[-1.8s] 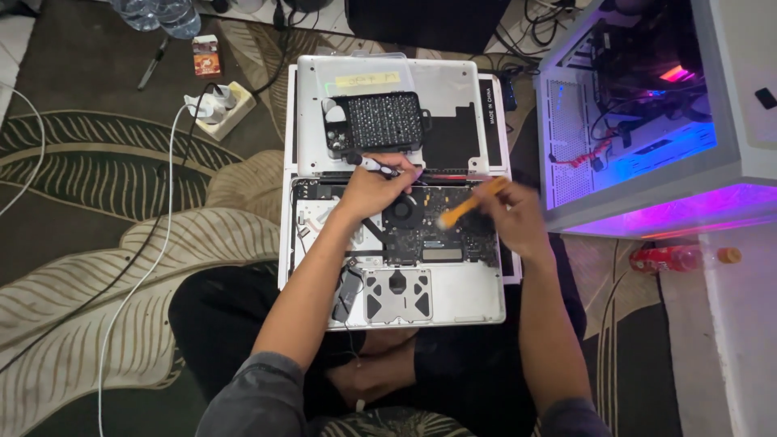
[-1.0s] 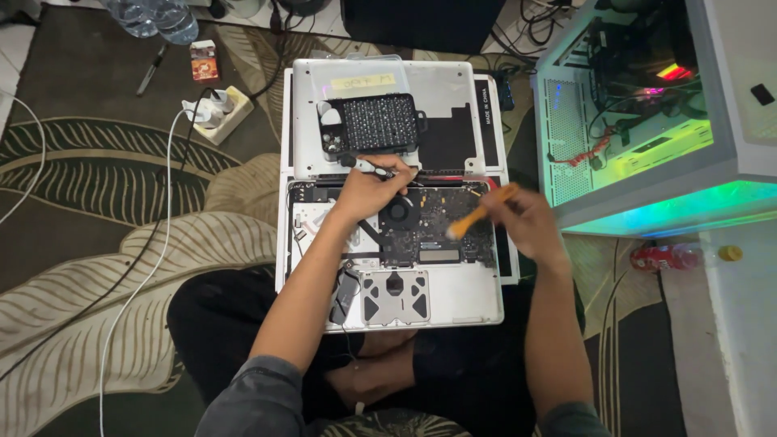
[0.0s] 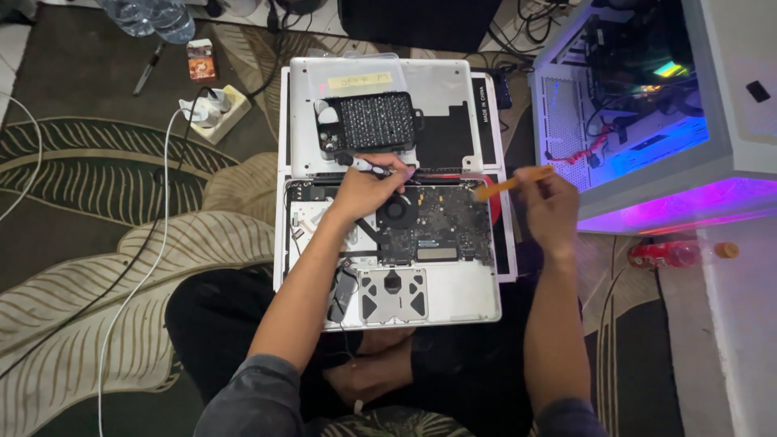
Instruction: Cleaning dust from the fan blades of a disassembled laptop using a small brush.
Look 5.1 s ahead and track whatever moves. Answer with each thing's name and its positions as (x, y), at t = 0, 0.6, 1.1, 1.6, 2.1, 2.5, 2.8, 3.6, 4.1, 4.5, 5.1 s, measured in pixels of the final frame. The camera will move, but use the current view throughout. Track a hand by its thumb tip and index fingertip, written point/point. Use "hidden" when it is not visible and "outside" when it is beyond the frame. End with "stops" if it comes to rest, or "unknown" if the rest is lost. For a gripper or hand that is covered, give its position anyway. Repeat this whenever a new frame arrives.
small orange brush: (512, 183) (523, 193) (510, 219) (541, 183) (518, 189) (521, 184) (529, 169) (503, 173) (506, 169) (506, 166) (467, 208)
right hand: (521, 174)/(516, 186) (530, 183)/(527, 192) (517, 208)/(514, 213) (548, 174)/(544, 180) (529, 175)/(523, 185) (526, 171)/(522, 175) (538, 157)/(533, 182) (515, 161)/(508, 178) (505, 155)/(508, 176) (509, 156)/(508, 173) (471, 199)/(473, 204)

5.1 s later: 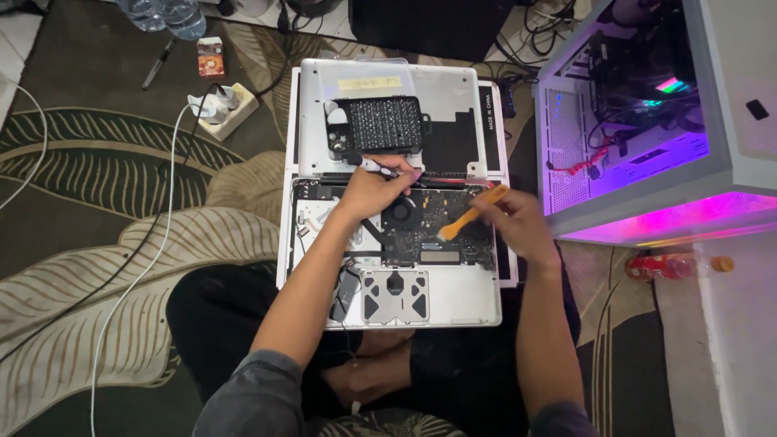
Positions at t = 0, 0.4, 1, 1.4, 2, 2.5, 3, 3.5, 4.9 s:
small orange brush: (474, 212) (483, 200) (486, 189) (474, 191) (481, 183) (454, 202) (432, 232) (436, 202) (440, 224)
right hand: (478, 204)/(479, 209) (484, 189)/(487, 209) (492, 178)/(488, 198) (478, 183)/(477, 202) (482, 176)/(480, 189) (457, 191)/(455, 198) (433, 220)/(434, 232) (446, 196)/(440, 203) (443, 213)/(437, 225)

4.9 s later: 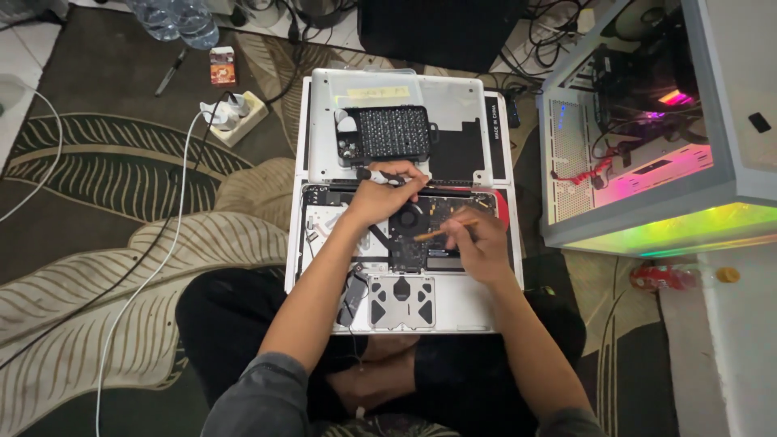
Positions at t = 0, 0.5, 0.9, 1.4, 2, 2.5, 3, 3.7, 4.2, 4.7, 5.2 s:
small orange brush: (444, 231) (442, 232) (437, 243) (443, 250) (452, 220) (469, 218) (464, 214) (471, 209) stops
right hand: (448, 219)/(441, 232) (443, 229)/(439, 239) (442, 236)/(440, 250) (450, 233)/(448, 250) (458, 208)/(449, 222) (476, 205)/(468, 219) (458, 212)/(453, 215) (461, 207)/(454, 214) (465, 205)/(457, 211) stops

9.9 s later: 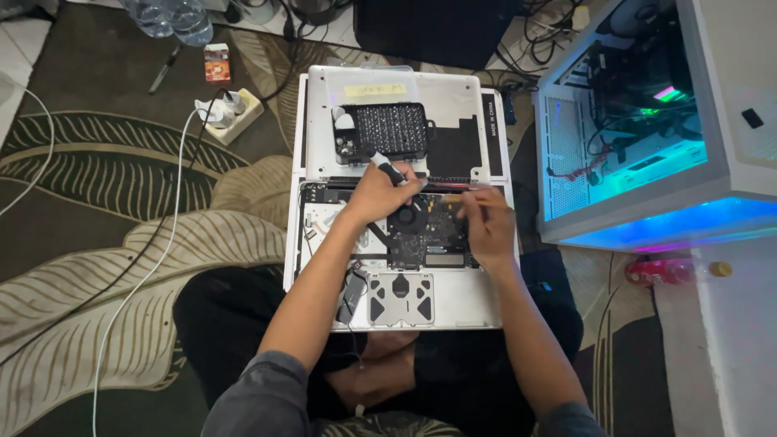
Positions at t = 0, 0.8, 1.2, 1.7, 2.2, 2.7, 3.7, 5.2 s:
small orange brush: (476, 203) (469, 207) (470, 204) (471, 205) (469, 203) (474, 201) (475, 201) (487, 190)
right hand: (464, 192)/(460, 208) (465, 198)/(458, 214) (465, 200)/(458, 213) (466, 195)/(459, 213) (465, 192)/(457, 207) (469, 192)/(461, 210) (468, 192)/(459, 205) (483, 180)/(469, 193)

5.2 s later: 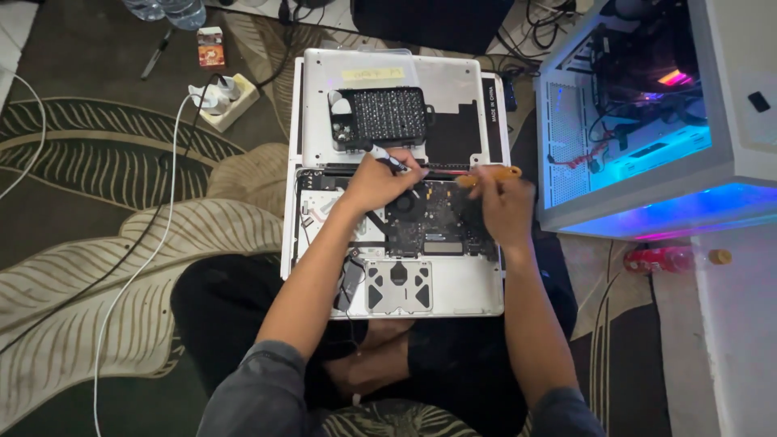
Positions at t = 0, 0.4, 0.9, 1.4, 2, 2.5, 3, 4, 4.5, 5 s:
small orange brush: (488, 177) (503, 174) (500, 177) (516, 171) (520, 173) stops
right hand: (484, 167)/(470, 181) (498, 163)/(486, 182) (497, 166)/(486, 188) (518, 156)/(501, 173) (522, 162)/(505, 175) (529, 162)/(509, 176) stops

